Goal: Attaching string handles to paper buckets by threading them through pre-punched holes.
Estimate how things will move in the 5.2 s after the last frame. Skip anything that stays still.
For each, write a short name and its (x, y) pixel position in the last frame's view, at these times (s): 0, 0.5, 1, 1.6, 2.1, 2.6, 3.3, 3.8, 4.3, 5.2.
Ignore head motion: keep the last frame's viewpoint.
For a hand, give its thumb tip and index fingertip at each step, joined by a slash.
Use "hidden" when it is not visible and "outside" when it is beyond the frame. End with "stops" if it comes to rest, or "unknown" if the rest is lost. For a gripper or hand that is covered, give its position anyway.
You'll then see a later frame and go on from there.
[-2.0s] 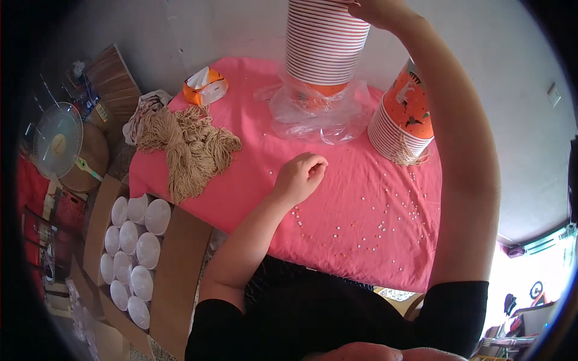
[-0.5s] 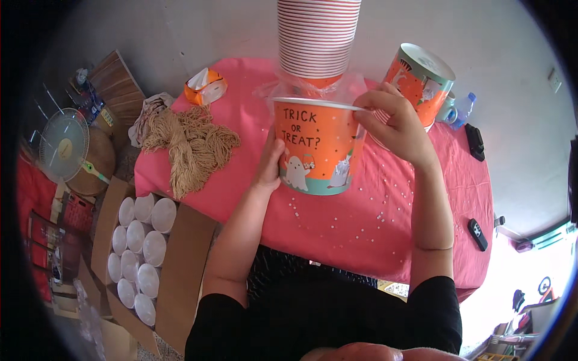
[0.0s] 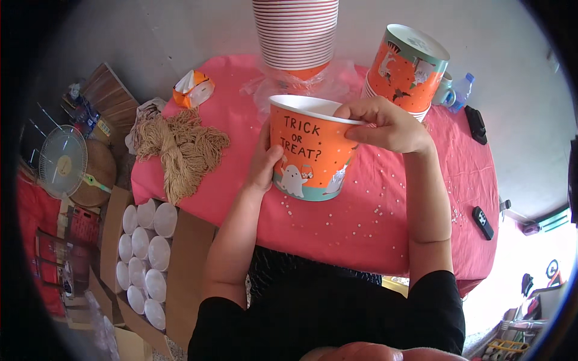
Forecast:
orange Halloween paper bucket: (312, 149) (310, 148) (306, 151) (309, 156) (324, 163) (322, 153) (323, 145) (317, 154) (324, 152) (337, 156)
piece of tan twine: hidden hidden hidden hidden hidden hidden hidden (312, 183) (320, 180) (332, 154)
left hand: (277, 146)/(276, 116) (258, 136)/(282, 124) (246, 128)/(286, 119) (253, 128)/(291, 120) (274, 129)/(290, 126) (213, 145)/(216, 140) (243, 162)/(241, 160) (310, 186)/(304, 185) (319, 185)/(312, 185) (299, 181)/(292, 167)
right hand: (348, 138)/(334, 131) (355, 130)/(345, 121) (354, 129)/(343, 120) (350, 138)/(343, 130) (354, 157)/(352, 144) (338, 155)/(336, 136) (329, 154)/(325, 140) (333, 174)/(322, 153) (338, 160)/(328, 154) (377, 118)/(375, 112)

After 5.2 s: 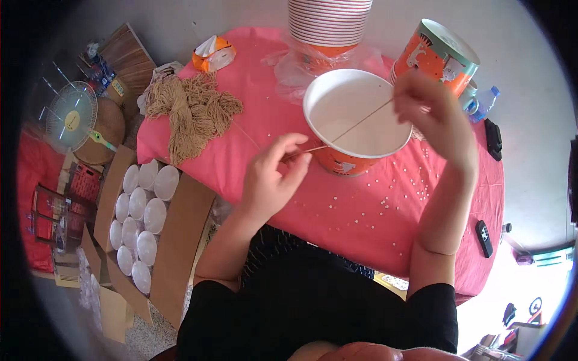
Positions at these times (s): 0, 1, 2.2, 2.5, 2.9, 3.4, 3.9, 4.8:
piece of tan twine: (348, 132) (351, 157) (360, 140) (349, 151) (357, 133) (347, 169) stops
left hand: (308, 156)/(303, 139) (310, 176)/(309, 171) (331, 143)/(333, 141) (326, 142)/(331, 138) (325, 151)/(326, 145) (322, 154)/(328, 152) (321, 157)/(325, 153) (322, 160)/(326, 148)
right hand: (400, 103)/(398, 96) (399, 190)/(407, 161) (360, 127)/(354, 118) (351, 135)/(349, 128) (372, 130)/(377, 124) (343, 149)/(347, 143) stops

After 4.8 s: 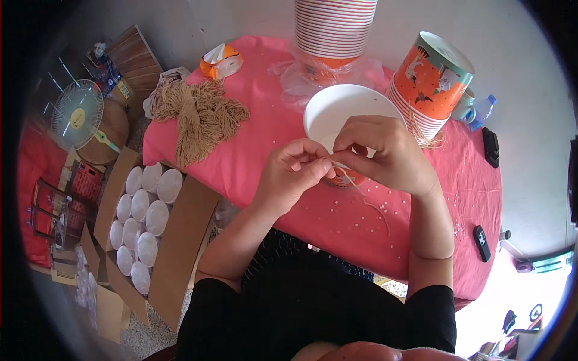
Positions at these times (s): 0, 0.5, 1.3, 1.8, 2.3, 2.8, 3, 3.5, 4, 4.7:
piece of tan twine: (347, 176) (343, 179) (321, 158) (318, 152) (323, 153) (330, 141) (332, 138) (328, 142) (369, 128) (380, 108)
left hand: (325, 164)/(330, 153) (322, 165)/(320, 161) (310, 149)/(310, 146) (303, 144)/(308, 148) (308, 152)/(313, 146) (316, 159)/(316, 156) (315, 152)/(316, 146) (323, 147)/(319, 143) (321, 155)/(320, 153) (308, 131)/(306, 126)
right hand: (343, 156)/(347, 150) (337, 160)/(337, 160) (324, 162)/(330, 152) (327, 153)/(325, 144) (330, 150)/(329, 142) (342, 140)/(345, 130) (348, 138)/(349, 129) (349, 155)/(345, 137) (407, 117)/(416, 103) (429, 112)/(433, 100)

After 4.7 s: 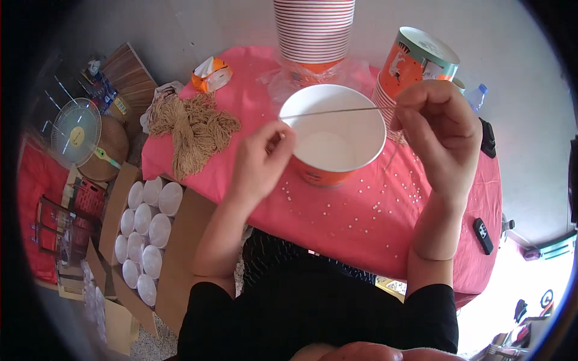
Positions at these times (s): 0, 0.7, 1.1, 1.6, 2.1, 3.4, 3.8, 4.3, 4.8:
orange Halloween paper bucket: (331, 134) (306, 122) (309, 126) (309, 126) (308, 126) (328, 116) (330, 120) (333, 134) (331, 136)
piece of tan twine: (352, 109) (329, 110) (343, 108) (284, 113) (293, 127) (323, 115) (326, 117) (328, 128) (304, 162)
left hand: (293, 137)/(291, 133) (329, 164)/(341, 158) (302, 164)/(318, 164) (310, 156)/(315, 159) (316, 158)/(315, 149) (298, 182)/(308, 174) (299, 174)/(305, 166) (317, 178)/(310, 171) (258, 149)/(257, 144)
right hand: (404, 108)/(405, 95) (368, 110)/(358, 101) (383, 84)/(373, 76) (322, 163)/(303, 138) (345, 137)/(341, 132) (343, 170)/(347, 168) (338, 176)/(338, 173) (334, 181)/(328, 169) (334, 163)/(329, 158)

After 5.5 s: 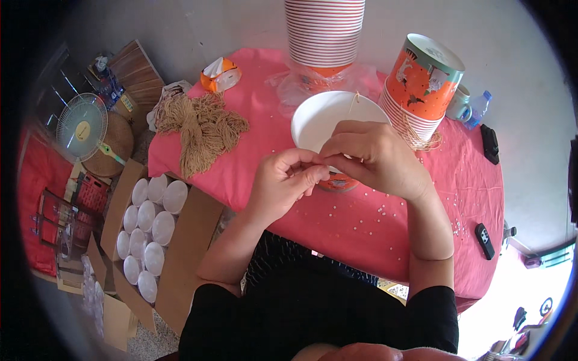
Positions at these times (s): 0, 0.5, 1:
piece of tan twine: (348, 116) (318, 149) (336, 154)
left hand: (321, 166)/(323, 162) (310, 155)/(314, 155) (315, 167)/(319, 162)
right hand: (335, 163)/(331, 156) (333, 160)/(333, 152) (353, 151)/(351, 147)

